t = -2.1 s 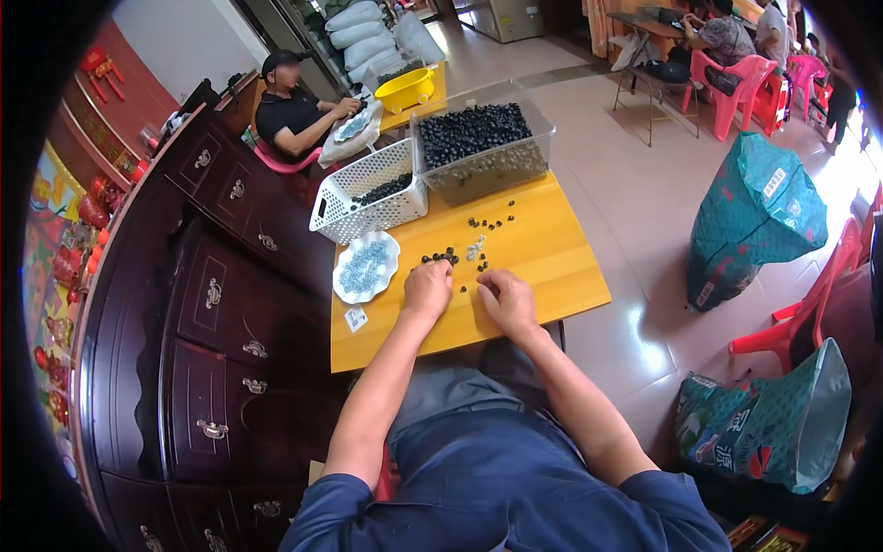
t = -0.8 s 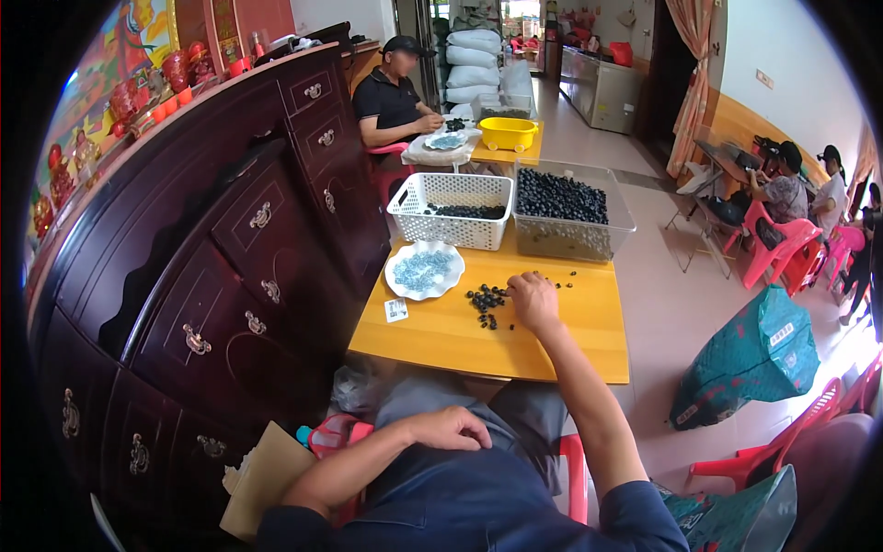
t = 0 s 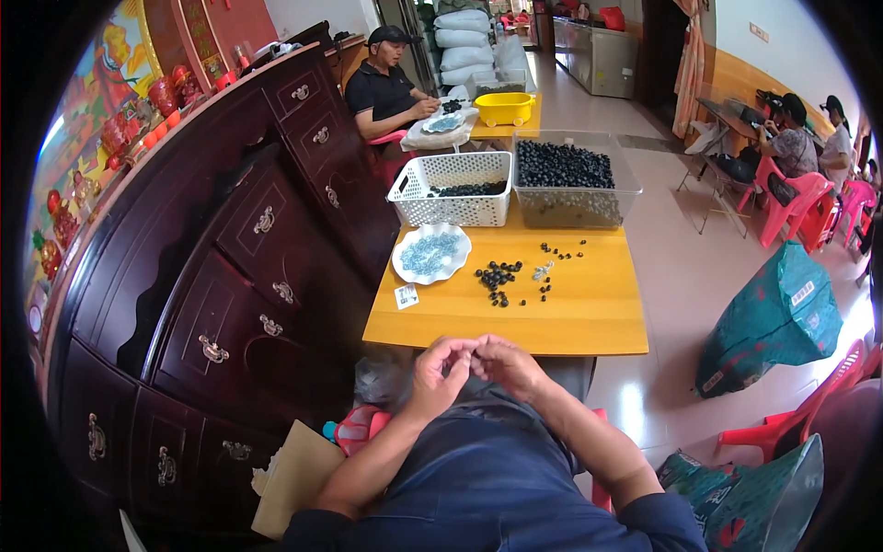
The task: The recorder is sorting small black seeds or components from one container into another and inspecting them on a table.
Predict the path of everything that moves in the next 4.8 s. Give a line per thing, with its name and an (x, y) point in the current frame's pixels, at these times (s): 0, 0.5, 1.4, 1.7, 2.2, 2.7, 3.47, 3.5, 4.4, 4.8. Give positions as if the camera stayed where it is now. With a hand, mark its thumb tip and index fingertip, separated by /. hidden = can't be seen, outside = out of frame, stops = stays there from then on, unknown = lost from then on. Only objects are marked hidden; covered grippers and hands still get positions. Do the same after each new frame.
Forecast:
small black round plastic piece: hidden hidden (469, 350) (469, 347) (475, 339) (500, 312) (532, 294) (532, 295) (504, 309) (499, 312)
left hand: (470, 360)/(478, 350) (465, 351)/(468, 333) (466, 351)/(464, 350) (463, 347)/(462, 347) (471, 345)/(473, 337) (487, 305)/(489, 293) (519, 308)/(517, 303) (517, 309)/(516, 304) (491, 310)/(491, 306) (494, 318)/(492, 312)
right hand: (481, 346)/(473, 345) (476, 346)/(467, 351) (473, 349)/(468, 350) (474, 349)/(469, 344) (477, 342)/(475, 335) (506, 313)/(503, 307) (539, 297)/(535, 288) (540, 297)/(535, 287) (514, 309)/(510, 305) (506, 311)/(502, 308)

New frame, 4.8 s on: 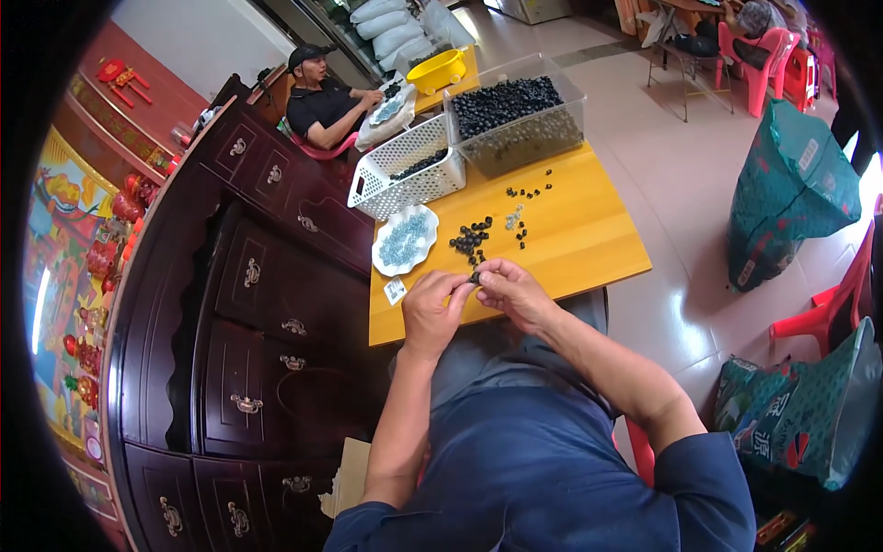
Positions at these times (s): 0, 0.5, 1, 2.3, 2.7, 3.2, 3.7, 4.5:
left hand: (469, 286)/(464, 281) (469, 289)/(464, 285) (479, 303)/(475, 284) (433, 234)/(435, 231) (390, 161)/(386, 155) (465, 223)/(463, 214) (485, 227)/(481, 222) (493, 268)/(497, 261)
right hand: (483, 274)/(480, 272) (479, 278)/(476, 275) (483, 287)/(478, 281) (475, 292)/(474, 298) (473, 298)/(472, 303) (472, 296)/(469, 302) (476, 289)/(473, 292) (498, 258)/(490, 267)

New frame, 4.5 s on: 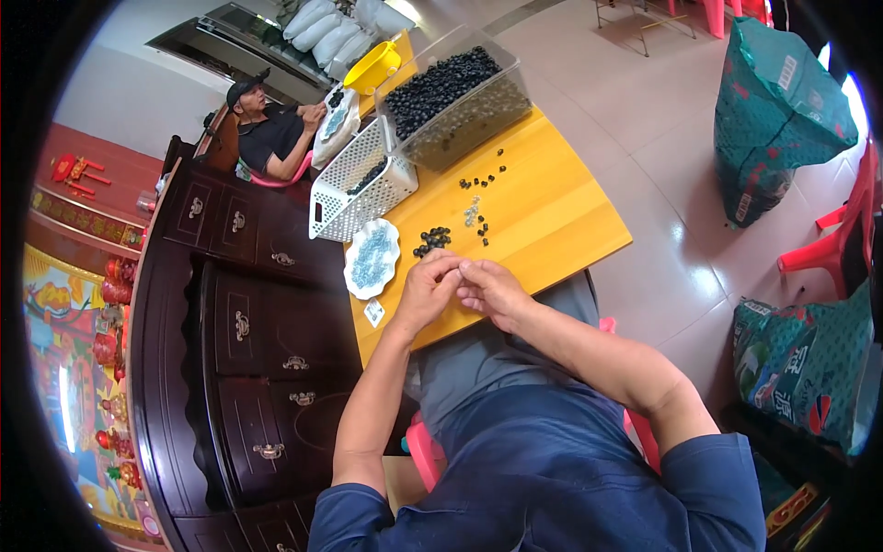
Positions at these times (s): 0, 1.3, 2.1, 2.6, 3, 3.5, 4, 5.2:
left hand: (459, 273)/(463, 265) (477, 226)/(475, 222) (447, 283)/(447, 278) (439, 222)/(433, 213) (453, 216)/(453, 216) (439, 245)/(439, 241) (448, 295)/(448, 285) (454, 270)/(455, 269)
right hand: (463, 262)/(458, 271) (463, 271)/(458, 274) (458, 276)/(454, 286) (463, 271)/(461, 280) (455, 279)/(455, 288) (450, 290)/(451, 299) (453, 288)/(455, 296) (462, 264)/(467, 271)

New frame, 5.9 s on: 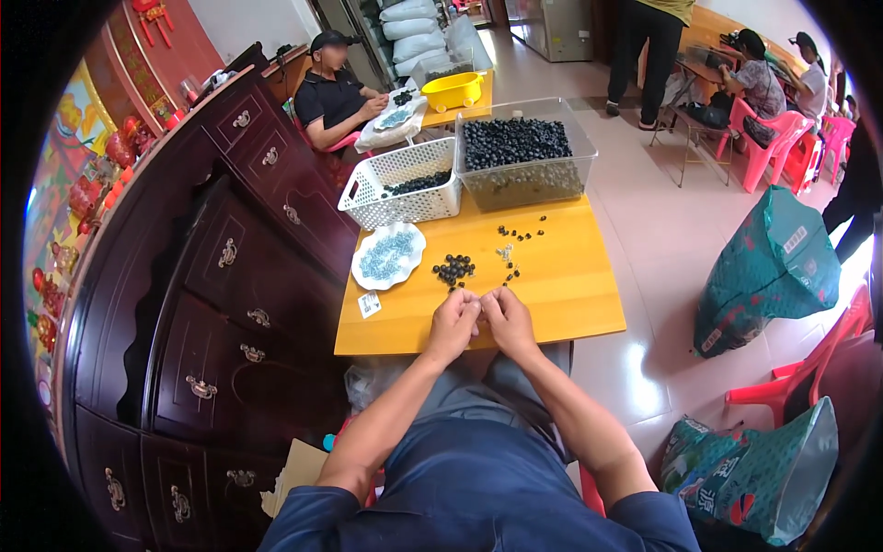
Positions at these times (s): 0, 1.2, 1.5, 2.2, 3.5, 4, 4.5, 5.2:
left hand: (478, 302)/(479, 307) (475, 300)/(475, 302) (473, 298)/(477, 305) (454, 268)/(450, 269) (473, 300)/(475, 295) (470, 296)/(468, 300) (469, 307)/(468, 305) (448, 308)/(444, 313)
right hand: (485, 297)/(487, 304) (480, 295)/(477, 307) (481, 297)/(483, 305) (499, 286)/(495, 299) (482, 293)/(479, 306) (478, 297)/(476, 306) (478, 304)/(476, 316) (488, 310)/(493, 308)

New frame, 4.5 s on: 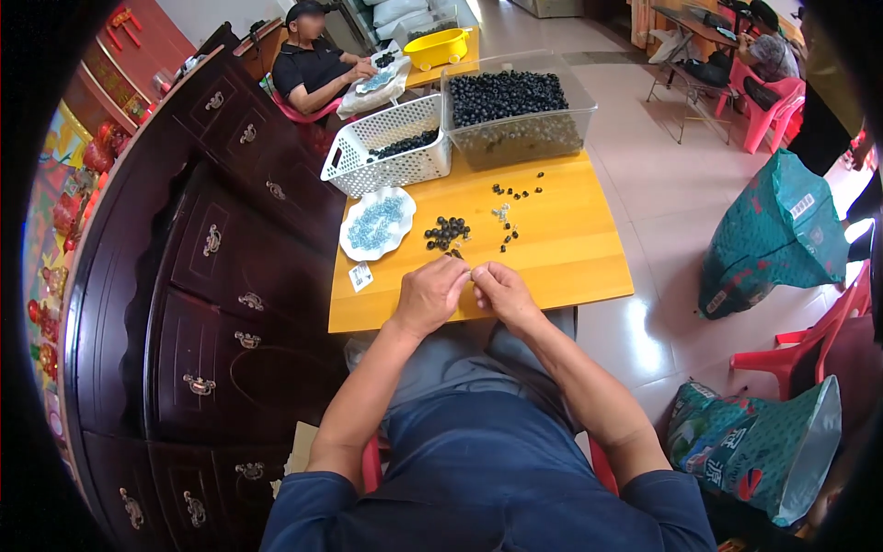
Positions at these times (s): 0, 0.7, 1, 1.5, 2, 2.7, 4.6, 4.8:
small black round plastic piece: hidden hidden hidden hidden (508, 282) (486, 281) stops
tiny metal pin: hidden hidden hidden hidden (469, 286) hidden (447, 274) (466, 280)
left hand: (465, 275)/(463, 272) (443, 276)/(439, 282) (439, 285)/(435, 288) (447, 293)/(442, 293) (465, 289)/(462, 288) (478, 286)/(469, 284) (442, 274)/(444, 270) (458, 282)/(457, 277)
right hand: (474, 271)/(473, 283) (486, 276)/(491, 274) (479, 263)/(483, 260) (508, 258)/(503, 251) (508, 286)/(512, 276) (493, 286)/(492, 278) (500, 276)/(488, 273) (494, 279)/(485, 274)

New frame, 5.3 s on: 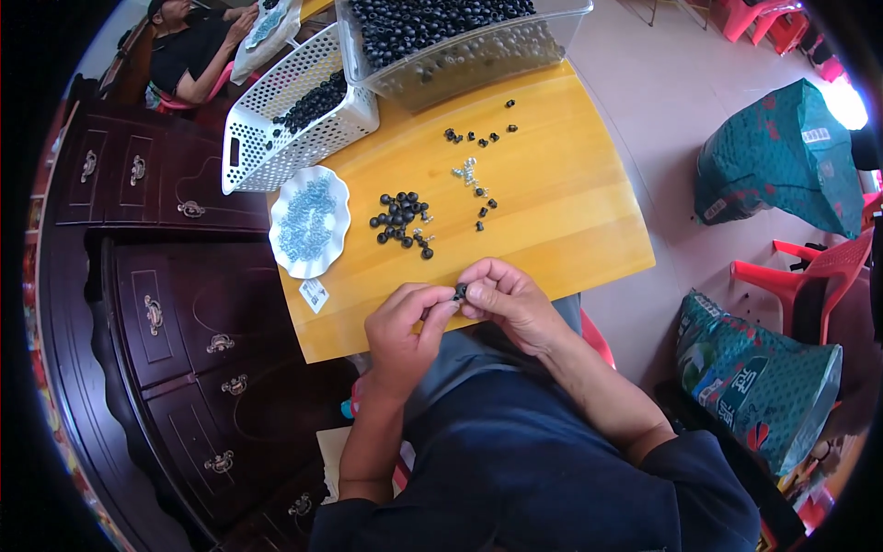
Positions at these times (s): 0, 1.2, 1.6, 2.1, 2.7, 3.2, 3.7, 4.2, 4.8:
small black round plastic piece: (461, 291) (457, 305) (453, 298) (453, 296) (450, 307) (456, 312) (442, 292) hidden hidden
left hand: (446, 301)/(444, 295) (460, 314)/(456, 295) (452, 305)/(442, 297) (447, 303)/(437, 296) (442, 314)/(453, 293) (454, 317)/(457, 307) (437, 299)/(442, 285) (301, 153)/(290, 132) (437, 241)/(430, 244)
right hand: (472, 286)/(464, 280) (470, 298)/(468, 296) (467, 292)/(455, 284) (466, 292)/(454, 284) (464, 300)/(474, 296) (462, 313)/(476, 303) (462, 312)/(471, 305) (461, 304)/(464, 302) (486, 275)/(487, 269)

